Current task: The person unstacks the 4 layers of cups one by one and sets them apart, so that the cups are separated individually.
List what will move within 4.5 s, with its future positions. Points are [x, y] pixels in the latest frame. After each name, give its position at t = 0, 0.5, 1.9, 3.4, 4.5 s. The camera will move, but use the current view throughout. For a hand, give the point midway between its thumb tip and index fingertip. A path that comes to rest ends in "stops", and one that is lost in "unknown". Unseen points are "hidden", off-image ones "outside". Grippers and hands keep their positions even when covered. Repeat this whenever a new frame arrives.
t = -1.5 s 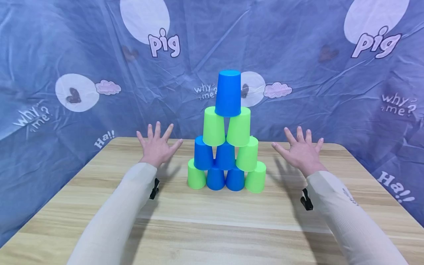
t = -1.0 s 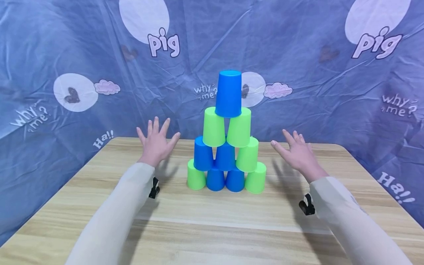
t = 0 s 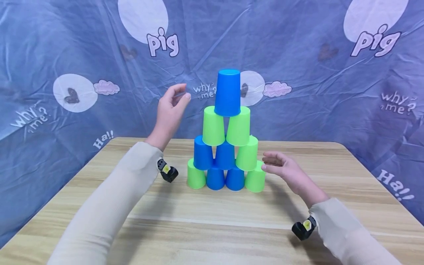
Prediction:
blue plastic cup: [228, 93] [228, 93] [228, 93] [223, 89] [195, 86]
left hand: [191, 89] [214, 77] [233, 80] [227, 78] [198, 76]
right hand: [268, 161] [263, 167] [260, 172] stops

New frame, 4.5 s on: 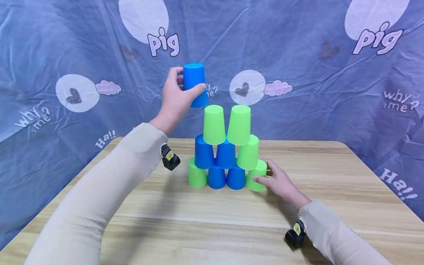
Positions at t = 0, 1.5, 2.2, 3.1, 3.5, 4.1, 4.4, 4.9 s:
blue plastic cup: [195, 85] [159, 119] [145, 140] [140, 155] [142, 156] stops
left hand: [198, 75] [159, 112] [143, 135] [137, 151] [139, 153] [141, 151] [140, 140] [156, 125]

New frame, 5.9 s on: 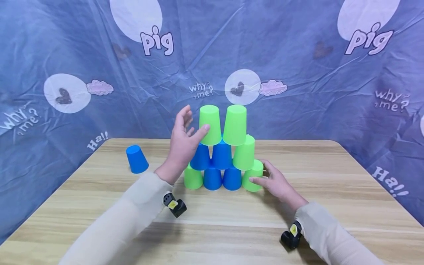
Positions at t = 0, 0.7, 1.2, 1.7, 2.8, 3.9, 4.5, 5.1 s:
green plastic cup: [210, 125] [210, 125] [210, 125] [210, 125] [204, 122] [175, 124] [157, 130] [134, 131]
left hand: [200, 114] [212, 117] [212, 119] [212, 119] [206, 116] [175, 120] [157, 125] [133, 125]

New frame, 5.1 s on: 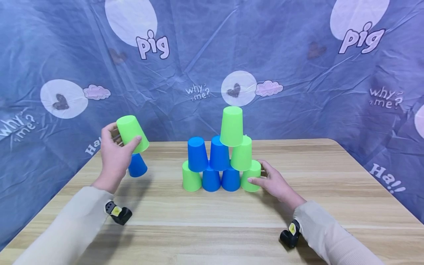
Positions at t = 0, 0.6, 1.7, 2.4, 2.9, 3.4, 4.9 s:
green plastic cup: [132, 135] [112, 136] [101, 157] [108, 164] [109, 168] [107, 171] [108, 171]
left hand: [130, 129] [107, 131] [96, 154] [102, 163] [103, 167] [102, 170] [99, 157]

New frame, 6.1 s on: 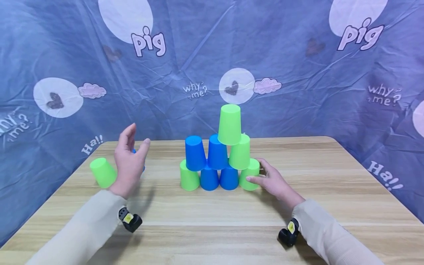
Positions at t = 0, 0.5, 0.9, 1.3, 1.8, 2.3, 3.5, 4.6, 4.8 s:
green plastic cup: [230, 124] [230, 124] [230, 124] [230, 124] [230, 124] [230, 124] [230, 124] [223, 122] [220, 122]
left hand: [142, 132] [173, 129] [198, 126] [210, 123] [224, 118] [232, 117] [235, 118] [229, 115] [226, 115]

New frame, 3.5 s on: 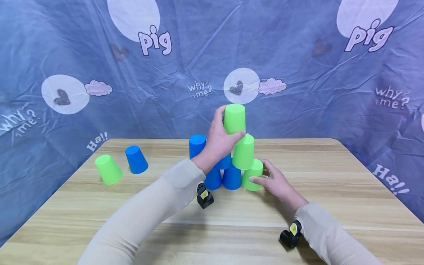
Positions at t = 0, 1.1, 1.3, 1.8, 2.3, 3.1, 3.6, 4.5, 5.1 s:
green plastic cup: [235, 124] [228, 121] [225, 121] [214, 120] [198, 118] [168, 122] [146, 129] [92, 146] [69, 162]
left hand: [240, 117] [234, 115] [231, 115] [219, 114] [202, 112] [169, 116] [146, 124] [90, 141] [67, 159]

